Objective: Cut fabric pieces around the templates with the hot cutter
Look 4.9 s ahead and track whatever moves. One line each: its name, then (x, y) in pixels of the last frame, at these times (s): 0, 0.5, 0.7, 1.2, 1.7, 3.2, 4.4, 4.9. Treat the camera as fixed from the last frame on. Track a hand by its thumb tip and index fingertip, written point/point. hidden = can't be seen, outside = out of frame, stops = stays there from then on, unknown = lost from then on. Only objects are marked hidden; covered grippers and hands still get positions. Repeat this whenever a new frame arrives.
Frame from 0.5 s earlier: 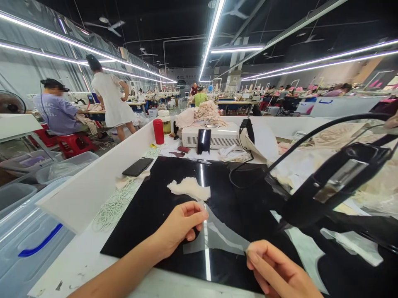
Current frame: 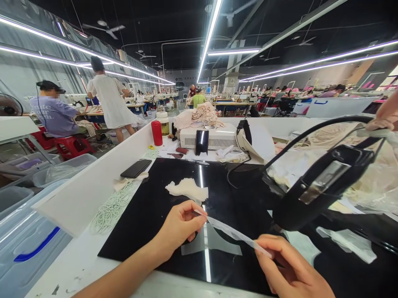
sheer translucent fabric piece: (229, 231) (219, 240) (223, 244) (231, 242) (220, 255) (213, 245) (212, 234) (232, 254)
left hand: (208, 217)/(203, 218) (217, 240)/(215, 240) (219, 243)/(222, 246) (228, 245)/(219, 244) (227, 242)/(222, 247) (204, 239)/(200, 246) (216, 252)/(215, 248) (228, 270)/(214, 262)

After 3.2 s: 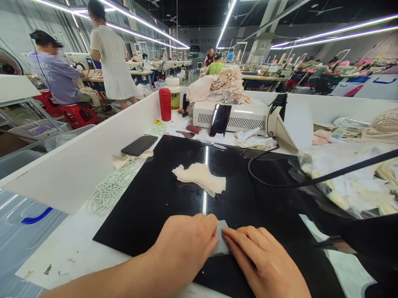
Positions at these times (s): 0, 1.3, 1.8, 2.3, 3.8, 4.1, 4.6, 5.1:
black hot cutter: (372, 240) (372, 240) (372, 240) (381, 215) (339, 192) (330, 187) outside outside
sheer translucent fabric piece: (221, 238) (221, 226) (242, 252) (246, 256) (247, 258) (245, 257) (241, 254) (239, 253)
left hand: (213, 234)/(207, 241) (228, 253)/(226, 246) (240, 274)/(223, 260) (244, 281)/(226, 260) (242, 279)/(228, 256) (243, 280)/(230, 256) (247, 297)/(238, 254) (235, 294)/(240, 257)

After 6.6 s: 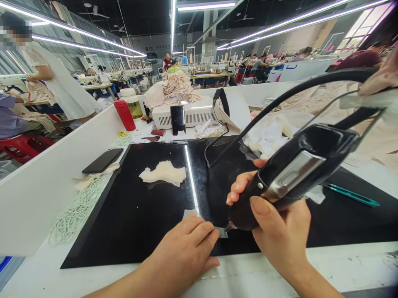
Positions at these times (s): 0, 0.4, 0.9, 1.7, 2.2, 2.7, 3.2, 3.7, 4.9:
black hot cutter: (292, 175) (297, 172) (312, 177) (269, 175) (212, 173) (193, 178) (192, 185) (223, 182) (214, 177)
sheer translucent fabric piece: (208, 225) (210, 226) (211, 228) (200, 222) (188, 228) (182, 229) (181, 231) (194, 230) (195, 230)
left hand: (224, 265)/(220, 233) (221, 263)/(223, 234) (220, 263)/(223, 235) (185, 241)/(191, 221) (172, 236)/(174, 230) (164, 225)/(172, 220) (164, 223)/(173, 221) (166, 232)/(180, 233) (184, 258)/(196, 216)
right hand: (250, 193)/(257, 165) (252, 190)/(261, 164) (261, 195)/(267, 168) (224, 196)/(236, 175) (177, 191)/(195, 169) (167, 188)/(181, 170) (166, 194)/(180, 175) (201, 180)/(219, 159) (194, 178)/(211, 162)

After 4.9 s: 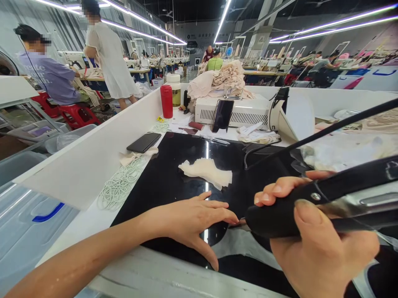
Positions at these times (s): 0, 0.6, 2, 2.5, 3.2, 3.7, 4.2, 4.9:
black hot cutter: (330, 203) (325, 228) (395, 213) (376, 214) (367, 266) (380, 268) outside outside
sheer translucent fabric piece: (239, 243) (229, 243) (226, 233) (226, 237) (227, 241) (231, 240) (252, 240) (246, 239)
left hand: (223, 269)/(241, 228) (222, 270)/(246, 228) (234, 280)/(241, 232) (231, 278)/(245, 235) (232, 280)/(247, 234) (234, 280)/(244, 232) (238, 278)/(242, 252) (239, 283)/(247, 262)
right hand: (291, 195)/(312, 178) (290, 223)/(307, 192) (310, 208)/(329, 185) (312, 209)/(329, 188) unknown

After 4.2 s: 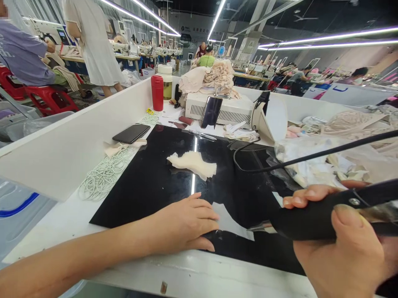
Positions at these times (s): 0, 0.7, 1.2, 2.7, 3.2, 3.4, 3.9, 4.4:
black hot cutter: (345, 212) (328, 213) (330, 208) (319, 225) (337, 217) (341, 210) (359, 207) (373, 209)
left hand: (216, 255)/(220, 233) (216, 258)/(224, 241) (214, 237)/(221, 233) (211, 252)/(227, 234) (215, 254)/(218, 238) (221, 255)/(229, 231) (218, 253)/(232, 231) unknown
right hand: (319, 202)/(349, 185) (302, 207)/(316, 185) (293, 199)/(314, 182) (310, 229)/(310, 195) (328, 210)/(339, 189) (328, 200)/(349, 185) (313, 205)/(335, 189) (334, 201)/(359, 189)

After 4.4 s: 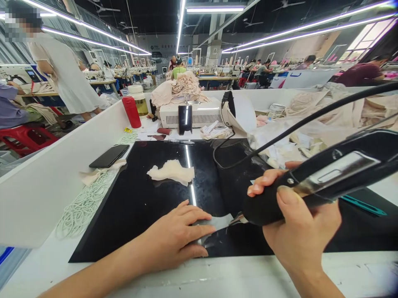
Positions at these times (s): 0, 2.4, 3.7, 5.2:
black hot cutter: (323, 178) (280, 175) stops
sheer translucent fabric piece: hidden (187, 205) (175, 173) (169, 171)
right hand: (273, 182)/(290, 167) (201, 201)/(203, 195) (182, 170)/(180, 172) (288, 222)/(276, 225)

